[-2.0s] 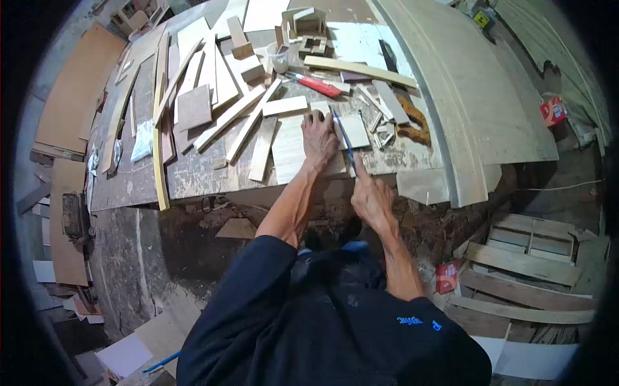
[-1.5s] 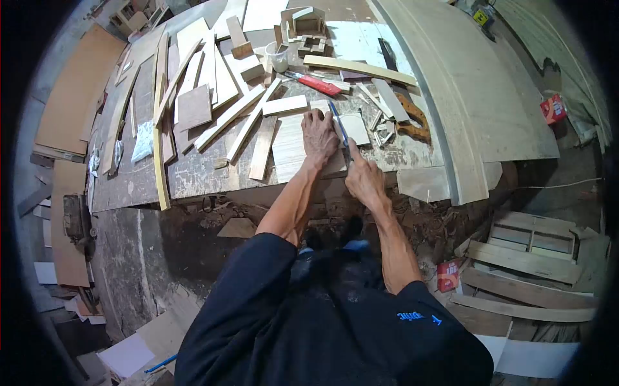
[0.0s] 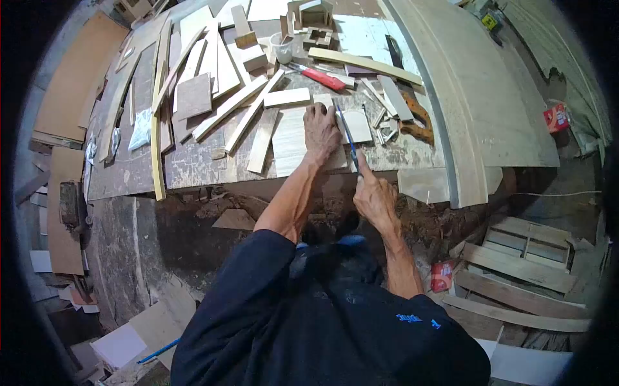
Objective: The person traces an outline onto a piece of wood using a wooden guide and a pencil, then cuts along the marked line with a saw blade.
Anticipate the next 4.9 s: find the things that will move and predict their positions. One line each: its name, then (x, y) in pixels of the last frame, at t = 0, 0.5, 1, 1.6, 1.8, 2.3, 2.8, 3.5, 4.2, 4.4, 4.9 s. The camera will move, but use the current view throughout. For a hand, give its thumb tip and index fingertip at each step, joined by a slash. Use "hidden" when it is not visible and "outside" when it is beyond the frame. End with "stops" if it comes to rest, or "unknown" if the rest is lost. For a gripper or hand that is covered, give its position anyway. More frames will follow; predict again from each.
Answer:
blue saw blade: (347, 133) (345, 124) (347, 135) (346, 134) (343, 124) (343, 121) (347, 126) (345, 122) (345, 121) (352, 135) (346, 120)
right hand: (362, 178)/(362, 147) (357, 171)/(358, 141) (360, 182)/(361, 151) (360, 184)/(362, 153) (355, 168)/(358, 138) (354, 168)/(355, 139) (356, 175)/(360, 144) (357, 164)/(360, 134) (357, 164)/(358, 132) (364, 179)/(365, 148) (359, 168)/(362, 136)

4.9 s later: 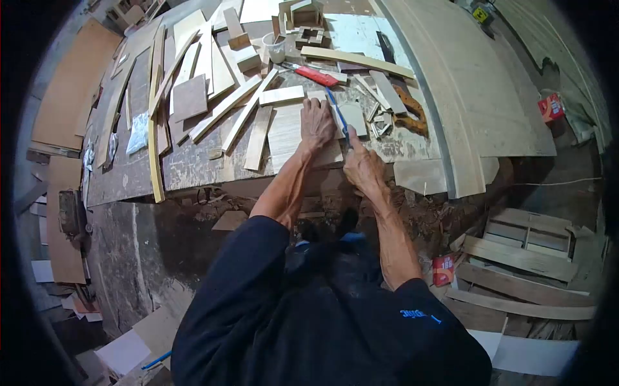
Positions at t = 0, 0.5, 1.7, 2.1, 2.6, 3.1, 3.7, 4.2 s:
blue saw blade: (339, 114) (345, 129) (339, 115) (339, 118) (344, 130) (341, 121) (346, 134) (340, 119)
right hand: (354, 160)/(356, 129) (359, 179)/(359, 148) (353, 162)/(352, 130) (350, 164)/(351, 133) (355, 180)/(357, 148) (352, 168)/(354, 138) (357, 186)/(358, 154) (350, 163)/(353, 135)

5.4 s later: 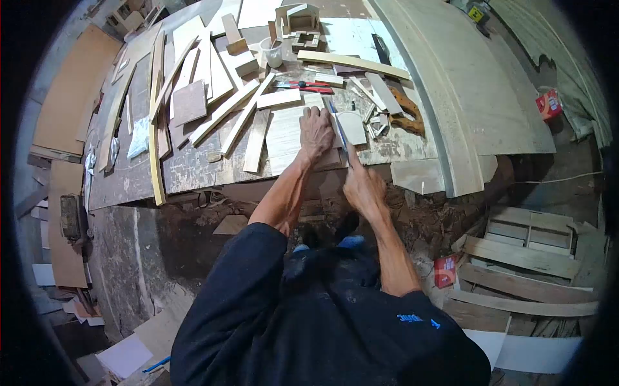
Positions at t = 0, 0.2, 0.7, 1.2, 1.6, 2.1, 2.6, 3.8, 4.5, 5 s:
blue saw blade: (339, 129) (340, 130) (343, 139) (336, 121) (338, 122) (343, 139) (345, 143) (338, 124) (338, 124) (344, 143)
right hand: (352, 175)/(354, 145) (353, 174)/(354, 146) (356, 185)/(356, 156) (347, 159)/(348, 133) (350, 164)/(351, 135) (355, 182)/(355, 151) (359, 190)/(361, 159) (352, 169)/(353, 141) (351, 166)/(352, 140) (356, 183)/(357, 155)

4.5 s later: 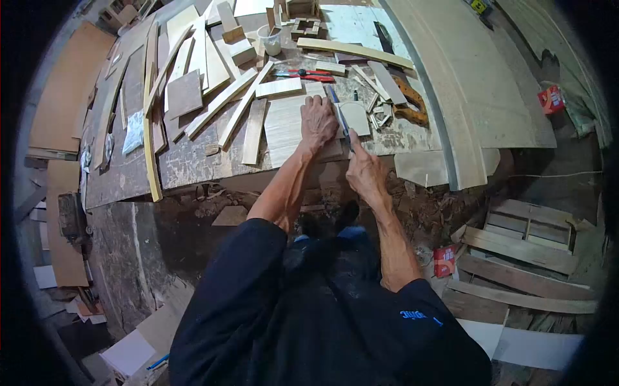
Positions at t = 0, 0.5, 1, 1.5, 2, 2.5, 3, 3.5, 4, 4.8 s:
blue saw blade: (341, 115) (348, 134) (344, 119) (343, 120) (348, 135) (340, 115) (345, 124) (350, 139) (341, 118) (344, 124)
right hand: (355, 158)/(355, 132) (361, 177)/(362, 147) (357, 162)/(358, 135) (358, 165)/(359, 136) (360, 176)/(361, 147) (356, 162)/(357, 135) (359, 167)/(358, 138) (364, 180)/(363, 150) (355, 162)/(356, 133) (357, 169)/(359, 139)

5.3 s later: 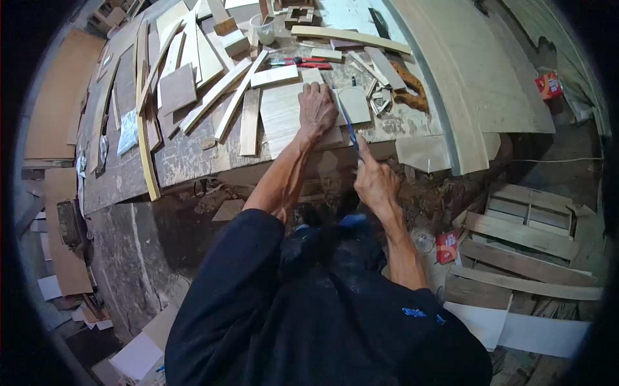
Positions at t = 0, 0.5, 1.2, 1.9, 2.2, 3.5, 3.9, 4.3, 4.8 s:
blue saw blade: (348, 122) (340, 105) (339, 103) (343, 108) (343, 110) (348, 126) (349, 127) (342, 107) (349, 129)
right hand: (361, 166)/(361, 137) (356, 150)/(355, 120) (354, 144)/(355, 115) (358, 159)/(359, 130) (357, 154)/(357, 126) (360, 170)/(361, 139) (359, 163)/(361, 135) (355, 150)/(356, 123) (360, 168)/(362, 138)

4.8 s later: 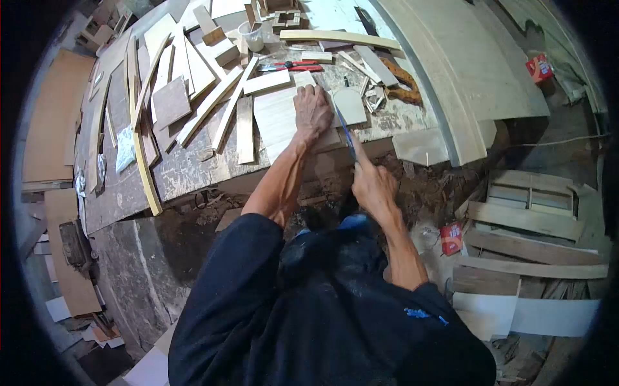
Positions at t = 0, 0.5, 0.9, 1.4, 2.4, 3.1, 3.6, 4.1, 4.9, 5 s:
blue saw blade: (345, 129) (343, 123) (337, 111) (346, 131) (339, 115) (339, 115) (349, 140) (342, 122) (337, 111) (345, 127)
right hand: (359, 167)/(359, 137) (358, 167)/(356, 138) (354, 151)/(353, 124) (361, 174)/(360, 144) (355, 159)/(355, 131) (355, 158)/(355, 130) (364, 182)/(364, 152) (357, 165)/(357, 137) (354, 154)/(354, 125) (360, 171)/(360, 142)

